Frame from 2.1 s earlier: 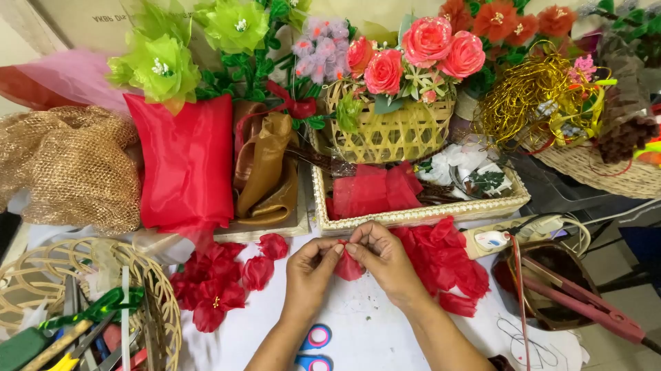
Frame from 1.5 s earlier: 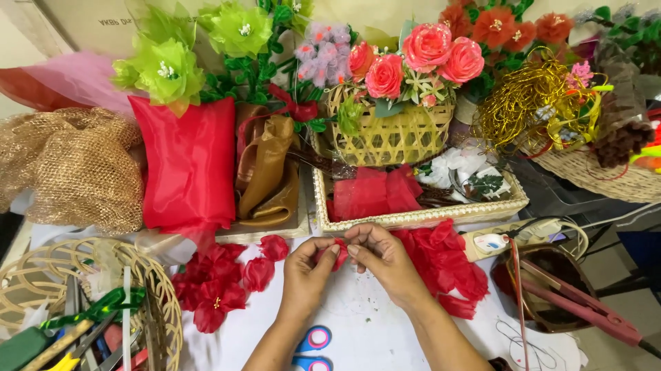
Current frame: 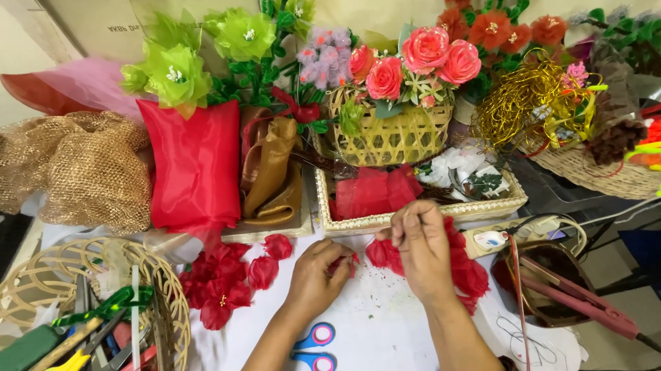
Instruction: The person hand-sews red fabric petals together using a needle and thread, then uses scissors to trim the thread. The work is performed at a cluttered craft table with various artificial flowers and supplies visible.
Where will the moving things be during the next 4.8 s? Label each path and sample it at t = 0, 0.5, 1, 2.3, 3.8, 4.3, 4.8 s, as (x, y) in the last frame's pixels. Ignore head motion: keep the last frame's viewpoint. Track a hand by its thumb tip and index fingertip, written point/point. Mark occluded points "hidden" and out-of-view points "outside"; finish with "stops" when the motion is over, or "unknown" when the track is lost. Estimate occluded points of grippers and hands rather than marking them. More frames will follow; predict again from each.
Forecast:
red fabric petal bunch: (350, 266) (350, 263) (348, 262) (348, 256) (339, 255) stops
left hand: (346, 260)/(350, 259) (346, 258)/(350, 258) (343, 258)/(349, 254) (347, 251)/(346, 242) stops
right hand: (405, 218)/(403, 219) (455, 191)/(454, 192) (488, 188)/(488, 187) (356, 244)/(358, 247) (352, 250)/(350, 245) stops

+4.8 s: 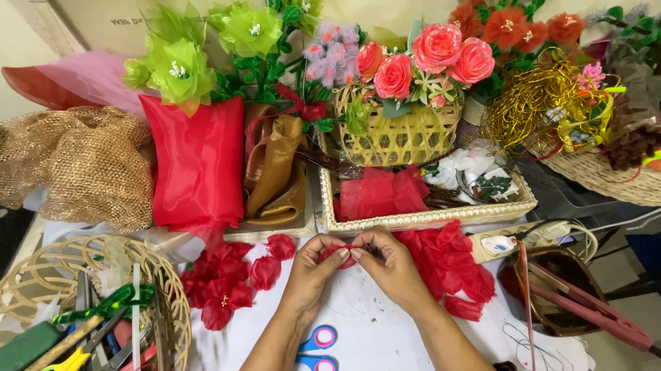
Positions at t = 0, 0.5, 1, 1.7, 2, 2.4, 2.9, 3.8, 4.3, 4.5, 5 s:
red fabric petal bunch: (342, 256) (340, 254) (343, 260) (342, 266) (342, 270) stops
sewing needle with thread: (349, 247) (349, 249) (363, 236) (378, 227) hidden hidden hidden (400, 220) (354, 257) stops
left hand: (347, 252)/(344, 246) (344, 248)/(342, 247) (343, 248)/(344, 247) (343, 253)/(344, 252) (342, 263)/(348, 258) (344, 264)/(349, 263) (348, 260)/(349, 265) (347, 263)/(351, 262) (346, 259)/(348, 260) (346, 260)/(347, 262) (348, 256)/(350, 252)
right hand: (354, 250)/(352, 250) (351, 254)/(354, 254) (375, 238)/(365, 233) (392, 232)/(377, 221) (413, 220)/(407, 207) (440, 212)/(435, 200) (439, 212)/(431, 202) (409, 224)/(423, 197) (357, 261)/(355, 255) (361, 255)/(359, 256) (362, 253)/(358, 254)

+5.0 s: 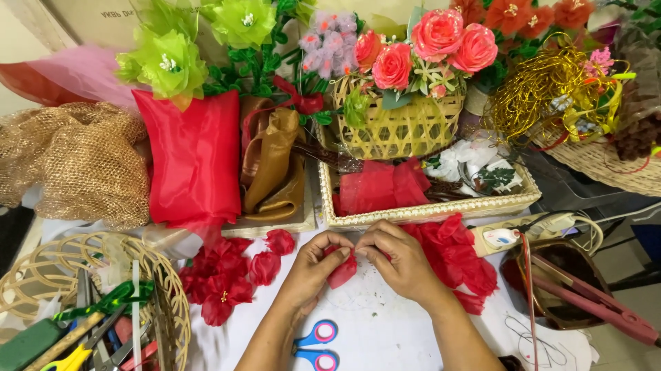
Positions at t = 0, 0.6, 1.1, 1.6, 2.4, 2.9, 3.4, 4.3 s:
red fabric petal bunch: (343, 268) (348, 267) (346, 268) (341, 265) (340, 262) (340, 263) (341, 262) (355, 275)
sewing needle with thread: (354, 248) (359, 243) (361, 240) (362, 230) (353, 245) (354, 245) (353, 248) hidden
left hand: (348, 251)/(350, 247) (351, 255)/(355, 251) (350, 253)/(352, 254) (344, 248)/(346, 251) (343, 245)/(344, 247) (342, 245)/(344, 247) (343, 245)/(344, 247) (359, 270)/(362, 270)
right hand: (362, 248)/(358, 249) (365, 242)/(363, 242) (367, 238)/(365, 241) (375, 231)/(359, 224) (363, 246)/(356, 241) (364, 246)/(356, 244) (358, 250)/(355, 242) (371, 237)/(370, 240)

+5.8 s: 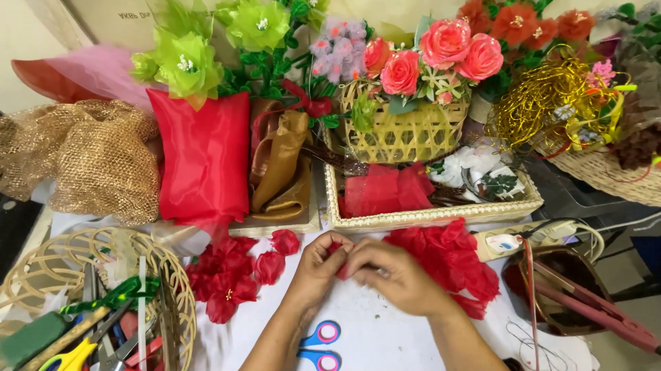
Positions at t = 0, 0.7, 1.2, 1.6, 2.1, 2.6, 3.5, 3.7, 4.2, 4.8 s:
left hand: (348, 248)/(351, 247) (347, 245)/(349, 246) (348, 245)/(349, 247) (348, 246)/(349, 248) (348, 247)/(349, 249) (349, 248)/(350, 249) (347, 246)/(349, 249) (348, 246)/(350, 250) (354, 254)/(354, 255) (358, 256)/(358, 257)
right hand: (353, 275)/(348, 276) (373, 246)/(360, 241) (372, 246)/(360, 242) (367, 246)/(358, 244) (364, 245)/(358, 244) (366, 244)/(358, 245) (361, 250)/(358, 244) (362, 248)/(359, 244) (355, 254)/(353, 247) (358, 253)/(357, 253)

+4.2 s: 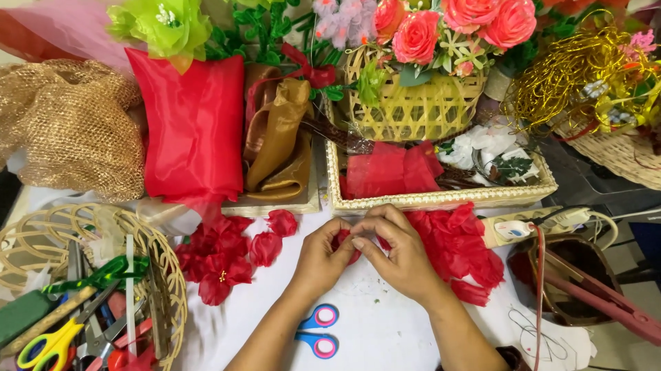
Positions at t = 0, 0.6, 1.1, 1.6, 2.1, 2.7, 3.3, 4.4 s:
right hand: (357, 239)/(354, 232) (360, 237)/(358, 238) (365, 230)/(364, 238) (357, 244)/(356, 236) (361, 236)/(360, 241) (367, 232)/(365, 237) (376, 223)/(373, 225) (379, 223)/(376, 217)

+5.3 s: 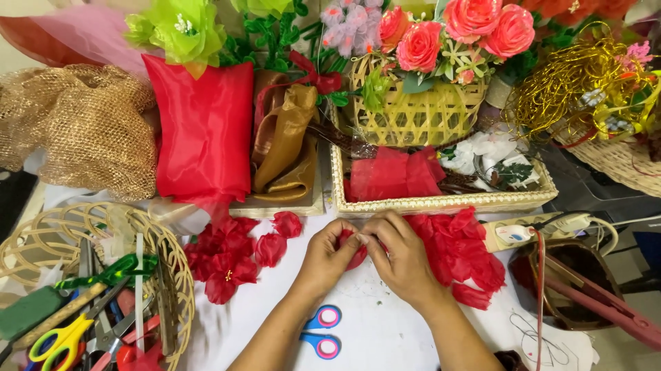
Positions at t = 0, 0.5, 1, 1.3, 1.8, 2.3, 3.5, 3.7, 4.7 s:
red fabric petal bunch: (353, 249) (353, 252) (350, 251) (349, 250) (339, 240) (339, 242) (337, 239) (336, 239) (341, 244)
blue and pink scissors: (315, 332) (315, 332) (315, 332) (315, 332) (315, 332) (315, 332) (321, 338) (333, 336) (363, 276)
left hand: (360, 235)/(360, 237) (362, 240)/(363, 241) (358, 239)/(359, 240) (355, 239)/(356, 241) (346, 228)/(344, 233) (347, 230)/(345, 235) (345, 224)/(344, 229) (342, 223)/(343, 226) (347, 227)/(344, 234)
right hand: (363, 232)/(361, 235) (417, 208)/(417, 210) (490, 186)/(493, 189) (509, 184)/(516, 188) (375, 267)/(373, 266) (372, 268)/(368, 269) (337, 343)/(319, 317) (347, 352)/(331, 323) (360, 292)/(355, 279)

